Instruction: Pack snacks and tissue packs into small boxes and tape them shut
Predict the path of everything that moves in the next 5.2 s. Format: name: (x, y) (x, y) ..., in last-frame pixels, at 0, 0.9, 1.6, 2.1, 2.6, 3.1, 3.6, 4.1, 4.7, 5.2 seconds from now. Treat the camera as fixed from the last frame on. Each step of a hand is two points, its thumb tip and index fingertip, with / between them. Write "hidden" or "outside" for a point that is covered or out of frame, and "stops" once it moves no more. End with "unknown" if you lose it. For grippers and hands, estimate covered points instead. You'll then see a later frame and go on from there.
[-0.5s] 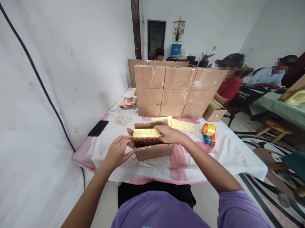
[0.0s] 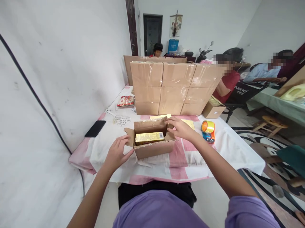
orange and blue tape dispenser: (208, 131) (208, 131) (208, 131) (209, 130) (206, 131) (205, 131) (199, 140) (184, 155) (190, 149) (202, 141)
left hand: (132, 148)/(129, 144) (139, 142)/(137, 128) (154, 145)/(154, 132) (153, 143)/(156, 132) (152, 144)/(155, 137) (153, 144)/(155, 136) (151, 140)/(152, 139) (181, 161)/(182, 165) (178, 167)/(178, 174) (142, 147)/(142, 142)
right hand: (168, 129)/(163, 124) (170, 130)/(169, 121) (177, 135)/(172, 130) (210, 133)/(216, 130) (204, 129)/(206, 134) (205, 129)/(204, 134) (204, 139)/(198, 137) (191, 157)/(183, 161) (205, 146)/(195, 150) (214, 139)/(204, 141)

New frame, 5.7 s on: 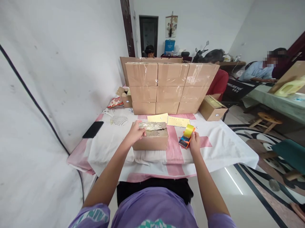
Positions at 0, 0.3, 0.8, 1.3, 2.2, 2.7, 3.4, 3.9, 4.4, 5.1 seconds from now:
small cardboard box: (151, 136) (151, 137) (149, 136) (145, 140) (228, 130) (213, 114) stops
small cardboard box: (126, 98) (126, 98) (126, 98) (126, 98) (126, 98) (126, 98) (126, 96) (110, 98) (146, 125) (158, 126)
red and white snack bag: (115, 103) (115, 103) (115, 103) (115, 103) (115, 103) (115, 103) (116, 97) (124, 103) (136, 113) (125, 96)
left hand: (145, 129)/(143, 123) (147, 132)/(146, 126) (147, 134)/(142, 130) (137, 145)/(137, 139) (221, 112)/(216, 107) (160, 113)/(159, 116) (117, 101)/(113, 97) unknown
right hand: (194, 133)/(193, 134) (187, 133)/(190, 130) (160, 131)/(158, 126) (155, 148)/(161, 129) unknown

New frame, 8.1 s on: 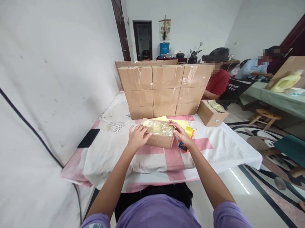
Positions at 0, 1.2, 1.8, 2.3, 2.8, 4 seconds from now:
orange and blue tape dispenser: (187, 138) (186, 152) (189, 146) (192, 148) hidden (184, 139)
left hand: (149, 131)/(150, 128) (182, 159)/(183, 162) (183, 165)/(181, 170) (180, 166)/(179, 172) (149, 148)/(151, 150) (133, 129)/(126, 123)
right hand: (173, 130)/(169, 125) (193, 150)/(188, 157) (199, 145)/(189, 145) (202, 143)/(194, 148) unknown

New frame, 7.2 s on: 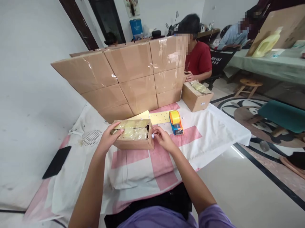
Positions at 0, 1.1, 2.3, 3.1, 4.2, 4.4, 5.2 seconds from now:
small cardboard box: (133, 134) (133, 134) (133, 134) (133, 133) (196, 113) (211, 112) (193, 94)
small white label: (153, 136) (153, 137) (153, 136) (159, 120) stops
left hand: (123, 129)/(121, 123) (124, 129)/(120, 123) (123, 129)/(120, 123) (123, 128)/(120, 123) (192, 96)/(190, 84) (215, 96)/(214, 93) (73, 103)/(76, 106)
right hand: (155, 135)/(151, 131) (154, 136)/(153, 136) (154, 136)/(155, 130) (158, 120)/(160, 122) (198, 130)/(243, 113) (208, 119)/(243, 114) (88, 124)/(86, 116)

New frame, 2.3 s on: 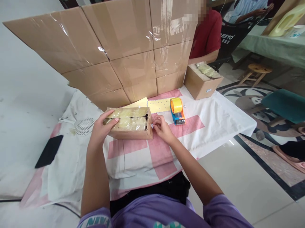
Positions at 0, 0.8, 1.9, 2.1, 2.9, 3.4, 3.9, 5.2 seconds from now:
small cardboard box: (130, 124) (130, 122) (203, 100) (218, 101) (201, 79) stops
small white label: (152, 126) (158, 109) stops
small cardboard box: hidden (68, 91) (68, 91) (68, 91) (67, 87) (34, 112) (113, 141) (134, 129)
left hand: (118, 118)/(115, 111) (118, 117)/(114, 111) (204, 78)/(202, 62) (229, 80)/(228, 76) (57, 87)/(62, 91) outside/(10, 111) (92, 134)/(91, 118) (80, 112)/(82, 113)
right hand: (154, 126)/(154, 119) (158, 109)/(160, 111) (207, 121)/(267, 101) (215, 108)/(258, 103) (77, 112)/(74, 103) (121, 121)/(117, 111) (128, 142)/(129, 117) unknown

